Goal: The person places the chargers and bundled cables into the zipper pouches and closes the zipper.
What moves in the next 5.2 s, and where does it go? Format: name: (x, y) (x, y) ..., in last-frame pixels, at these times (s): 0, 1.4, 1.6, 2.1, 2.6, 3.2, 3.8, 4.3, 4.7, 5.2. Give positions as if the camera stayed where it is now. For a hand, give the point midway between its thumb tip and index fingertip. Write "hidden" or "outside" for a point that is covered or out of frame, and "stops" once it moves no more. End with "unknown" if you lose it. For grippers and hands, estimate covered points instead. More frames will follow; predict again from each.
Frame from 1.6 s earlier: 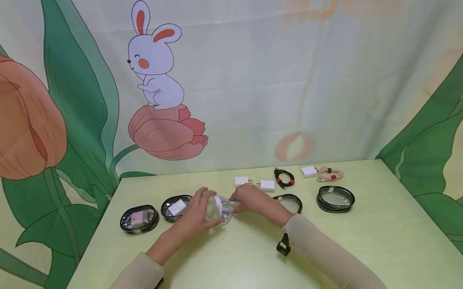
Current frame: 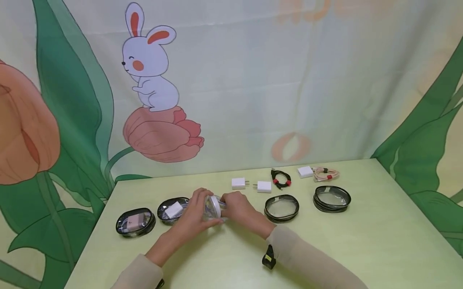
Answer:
white charger: (238, 183) (238, 183) (238, 183) (238, 183) (238, 183) (231, 175) (224, 184) (215, 203) (215, 203) (216, 207)
right hand: (217, 201) (218, 195) (225, 179) (235, 179) (234, 178) (228, 173) (222, 181) (214, 198) (214, 198) (222, 193)

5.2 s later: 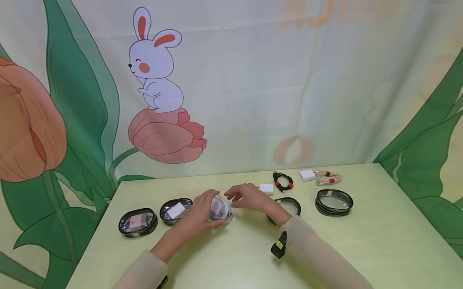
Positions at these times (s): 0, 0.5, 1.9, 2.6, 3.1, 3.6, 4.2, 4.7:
left hand: (218, 200) (220, 205) (217, 210) (219, 209) (220, 203) (221, 202) (221, 208) (222, 211)
right hand: (224, 194) (229, 188) (226, 203) (229, 208) (231, 204) (229, 211) (231, 206) (227, 211)

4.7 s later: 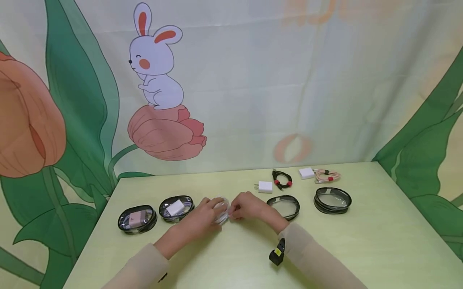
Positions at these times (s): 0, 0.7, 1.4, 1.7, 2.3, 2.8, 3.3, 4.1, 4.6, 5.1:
white-rimmed clear zipper pouch: (221, 211) (225, 220) (225, 215) (223, 213) (223, 208) (223, 207) (221, 209) (216, 202) (211, 202) (211, 202)
left hand: (222, 209) (219, 212) (218, 209) (216, 204) (217, 203) (217, 202) (216, 205) (210, 198) (226, 203) (252, 203)
right hand: (226, 209) (234, 212) (232, 213) (232, 203) (231, 207) (232, 204) (229, 205) (226, 200) (251, 183) (273, 180)

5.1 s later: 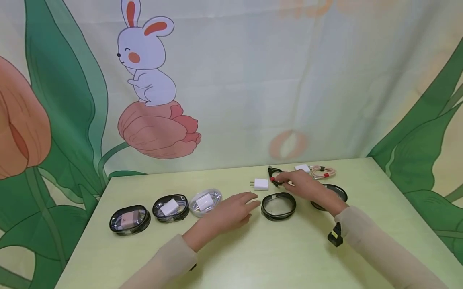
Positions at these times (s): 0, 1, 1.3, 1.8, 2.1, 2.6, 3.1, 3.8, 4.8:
black-rimmed clear zipper pouch: (279, 206) (268, 208) (268, 208) (267, 212) (266, 212) (269, 211) stops
left hand: (248, 201) (259, 211) (265, 204) (265, 207) (265, 205) (264, 202) (264, 205) (265, 203) (264, 200)

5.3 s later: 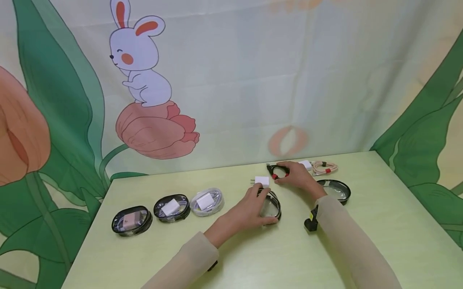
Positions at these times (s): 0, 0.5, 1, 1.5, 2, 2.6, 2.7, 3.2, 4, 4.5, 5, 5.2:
black cable with red ties: (279, 171) (279, 170) (281, 166) (281, 167) (280, 171) (279, 182) (279, 183) (281, 194) (279, 203) (274, 205) (269, 207) (266, 208)
right hand: (266, 169) (267, 168) (268, 165) (269, 164) (268, 168) (266, 177) (266, 179) (266, 188) (262, 200) (261, 203) (267, 196) (265, 196)

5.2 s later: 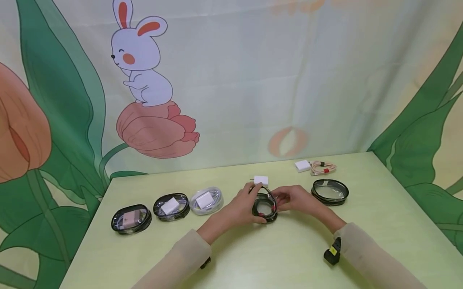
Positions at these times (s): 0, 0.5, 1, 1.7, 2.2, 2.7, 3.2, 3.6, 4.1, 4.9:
white charger: (260, 181) (260, 181) (260, 181) (260, 181) (260, 180) (262, 181) (265, 184) (267, 186) (268, 189) (266, 198)
right hand: (264, 196) (263, 198) (263, 205) (259, 177) (252, 177) (253, 177) (256, 180) (257, 182) (258, 185) (257, 193)

